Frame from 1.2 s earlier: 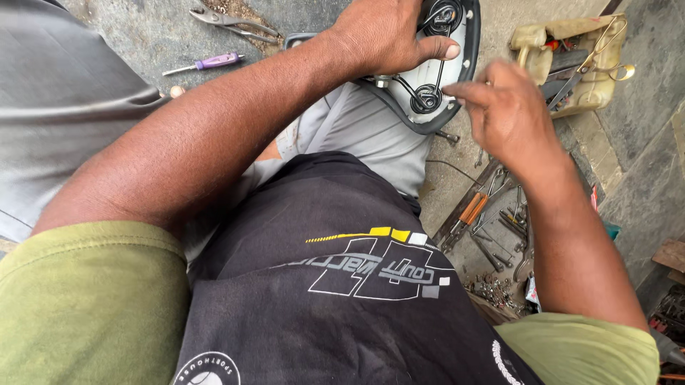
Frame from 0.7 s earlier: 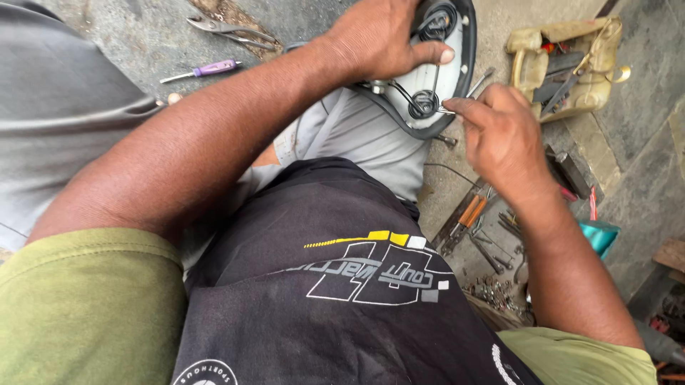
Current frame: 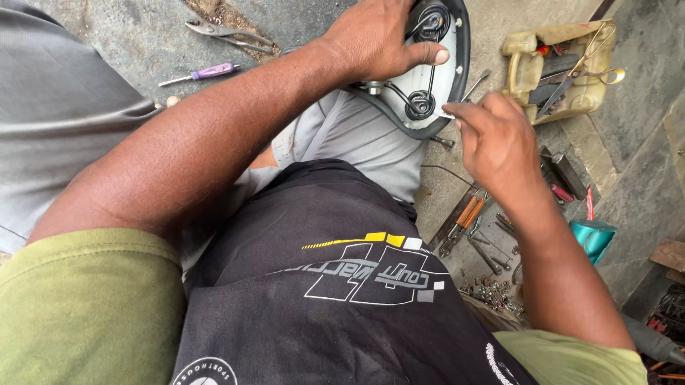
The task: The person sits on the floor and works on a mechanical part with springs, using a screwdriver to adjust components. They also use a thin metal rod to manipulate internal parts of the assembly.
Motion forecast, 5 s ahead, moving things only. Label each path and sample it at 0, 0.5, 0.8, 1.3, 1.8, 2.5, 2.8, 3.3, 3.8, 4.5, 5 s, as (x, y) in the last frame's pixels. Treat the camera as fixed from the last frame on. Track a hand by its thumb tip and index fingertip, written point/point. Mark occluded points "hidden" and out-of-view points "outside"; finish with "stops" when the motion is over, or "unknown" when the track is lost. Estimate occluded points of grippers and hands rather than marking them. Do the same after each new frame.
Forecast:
small metal wrench: (449, 117) (437, 133) (449, 115) (446, 118) (434, 134) (446, 123) (430, 133) (465, 108) (431, 145) (457, 118) (426, 147)
left hand: (439, 56)/outside (442, 58)/outside (441, 62)/outside (446, 69)/outside (444, 55)/outside (446, 39)/(413, 1) (444, 38)/(415, 1) (444, 43)/(422, 1) (445, 39)/(418, 3) stops
right hand: (463, 119)/(451, 109) (442, 143)/(441, 126) (461, 115)/(448, 106) (460, 126)/(443, 110) (442, 146)/(436, 123) (440, 140)/(433, 115) (422, 146)/(424, 123) (454, 119)/(434, 103) (422, 149)/(427, 121) (449, 126)/(430, 106) (419, 151)/(424, 124)

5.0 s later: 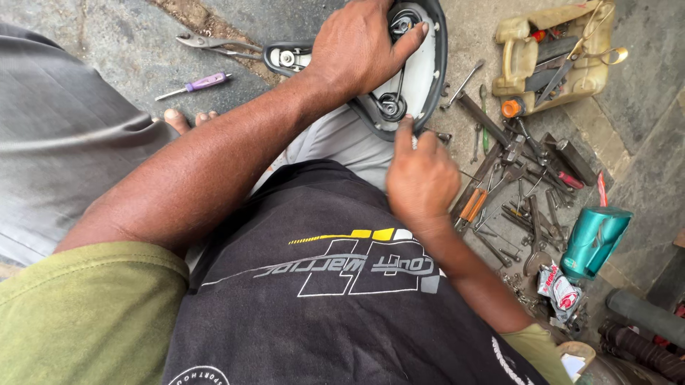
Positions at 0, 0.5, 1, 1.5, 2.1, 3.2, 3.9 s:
small metal wrench: (414, 140) (441, 101) (435, 124) (438, 135) (436, 108) (411, 146) (462, 55)
left hand: (423, 30)/(394, 3) (422, 38)/(399, 0) (425, 33)/(399, 3) (423, 34)/(401, 3) (424, 36)/(399, 6) (421, 37)/(397, 6) (405, 82)/outside
right hand: (408, 144)/(410, 118) (432, 113)/(412, 99) (428, 132)/(416, 107) (424, 141)/(417, 115) (431, 119)/(413, 103) (403, 145)/(408, 121) (451, 66)/(439, 48)

